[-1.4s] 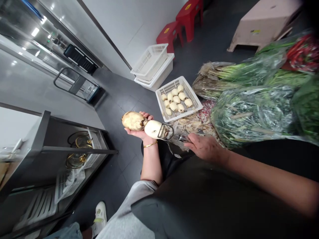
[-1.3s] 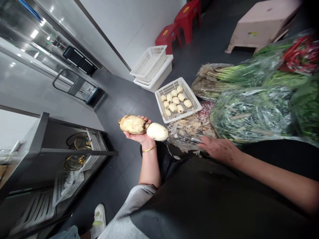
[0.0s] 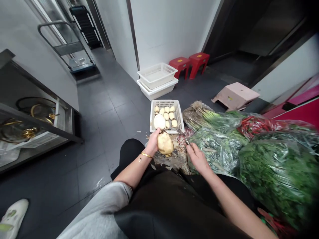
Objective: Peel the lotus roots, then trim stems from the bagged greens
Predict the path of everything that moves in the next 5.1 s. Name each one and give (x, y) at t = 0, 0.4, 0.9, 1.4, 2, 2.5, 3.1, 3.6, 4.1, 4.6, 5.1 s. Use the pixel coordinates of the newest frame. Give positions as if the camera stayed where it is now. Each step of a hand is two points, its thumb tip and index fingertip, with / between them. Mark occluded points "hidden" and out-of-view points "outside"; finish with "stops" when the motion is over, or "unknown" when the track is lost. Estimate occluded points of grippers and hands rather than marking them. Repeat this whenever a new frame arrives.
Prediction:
two-segment lotus root: (162, 133) (159, 130) (157, 129) (155, 127) (156, 126) (159, 131) (160, 131) (157, 128) (157, 127) (159, 130) (161, 133)
metal Y-shaped peeler: (187, 141) (184, 172) (187, 169) (189, 163) (175, 130) (170, 134) (173, 139) (181, 156) (188, 158) (180, 140) (170, 140)
left hand: (160, 126)/(163, 128) (156, 124)/(159, 128) (157, 123)/(158, 126) (153, 122)/(154, 125) (153, 121)/(156, 122) (156, 127)/(157, 125) (162, 127)/(162, 126) (160, 122)/(158, 122) (158, 122)/(158, 124) (158, 127)/(162, 125) (159, 133)/(159, 124)
right hand: (184, 145)/(183, 146) (192, 176)/(194, 180) (188, 170)/(188, 173) (189, 169)/(190, 172) (178, 139)/(178, 140) (179, 146)/(179, 149) (177, 148)/(176, 149) (185, 164)/(185, 167) (187, 161)/(187, 162) (185, 148)/(184, 151) (179, 155)/(180, 156)

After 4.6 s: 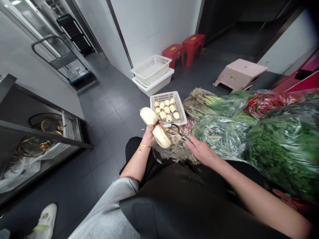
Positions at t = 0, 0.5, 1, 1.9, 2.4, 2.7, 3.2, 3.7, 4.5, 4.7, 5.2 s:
two-segment lotus root: (156, 127) (158, 129) (153, 128) (151, 124) (155, 122) (150, 120) (150, 123) (145, 118) (142, 122) (147, 123) (148, 124)
metal Y-shaped peeler: (179, 133) (169, 134) (169, 128) (168, 128) (169, 129) (182, 135) (167, 130) (167, 130) (184, 148) (172, 131) (162, 138)
left hand: (153, 124)/(158, 120) (155, 129)/(156, 120) (148, 121)/(155, 122) (142, 117)/(149, 114) (145, 117)/(152, 113) (138, 115)/(147, 112) (136, 114)/(149, 112) (132, 113)/(143, 111) (130, 113)/(139, 111) (133, 115)/(145, 112) (134, 116)/(147, 114)
right hand: (185, 141)/(185, 143) (180, 149)/(182, 149) (175, 137)/(178, 139) (180, 140)/(181, 142) (179, 143)/(180, 143) (186, 146)/(187, 147) (179, 144)/(182, 144) (178, 143)/(181, 145) (188, 151)/(193, 155) (178, 141)/(181, 142) (173, 145)/(178, 144)

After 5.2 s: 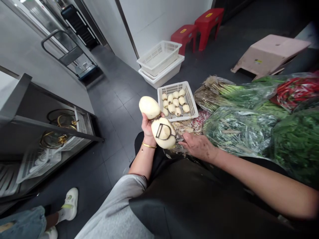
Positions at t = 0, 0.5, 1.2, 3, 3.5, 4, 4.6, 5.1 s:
two-segment lotus root: (157, 121) (149, 119) (155, 118) hidden (161, 118) (158, 120) (179, 138) (184, 138)
metal Y-shaped peeler: (171, 135) (174, 131) (185, 118) (180, 126) (176, 130) (182, 135) (193, 151) (202, 153)
left hand: (141, 112)/(156, 109) (132, 118)/(145, 106) (134, 113)/(155, 105) unknown
right hand: (185, 143)/(189, 143) (185, 144)/(185, 145) (188, 136)/(187, 135) (192, 140)/(186, 128) (195, 149)/(188, 136) (194, 146)/(187, 135) (202, 164)/(193, 154) (214, 163)/(206, 154)

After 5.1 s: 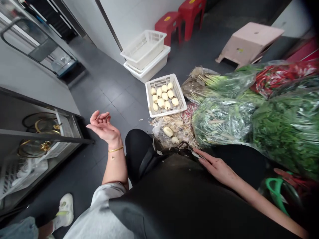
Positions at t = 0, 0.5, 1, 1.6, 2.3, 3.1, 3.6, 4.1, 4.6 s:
two-segment lotus root: (171, 136) (168, 135) (172, 130) (147, 111) (135, 114) (140, 114) (144, 115) (143, 114) (145, 116)
metal Y-shaped peeler: (189, 149) (193, 125) (198, 118) (184, 123) (180, 116) (173, 124) (162, 118) (176, 138) (161, 119)
left hand: (88, 122)/(100, 110) (175, 137)/(174, 138) (175, 128)/(174, 125) (147, 105)/(152, 107) (134, 110)/(143, 110) unknown
right hand: (200, 159)/(193, 150) (198, 130)/(195, 127) (201, 122)/(199, 124) (188, 131)/(185, 128) (184, 129)/(184, 132) (181, 137)/(176, 134) (179, 134)/(175, 132) (182, 140)/(178, 135) (177, 134)/(173, 133)

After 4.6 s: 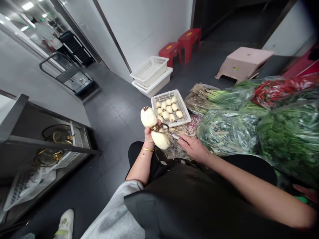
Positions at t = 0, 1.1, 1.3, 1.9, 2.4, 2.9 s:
two-segment lotus root: (155, 129) (152, 129) (150, 128) (148, 128) (143, 130) (142, 133)
metal Y-shaped peeler: (168, 132) (186, 157) (180, 140) (168, 139) (187, 137) (181, 137)
left hand: (146, 126)/(157, 124) (144, 123)/(155, 113) (143, 123)/(156, 110) (146, 123)/(155, 110) (133, 127)/(145, 122) (134, 133)/(142, 129)
right hand: (184, 147)/(180, 146) (194, 160)/(189, 160) (190, 149)/(186, 151) (181, 148)/(179, 150) (196, 147)/(201, 153) (191, 149)/(194, 154)

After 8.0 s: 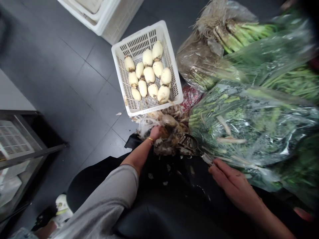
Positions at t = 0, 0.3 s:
left hand: (162, 129)/(165, 125) (163, 120)/(167, 114)

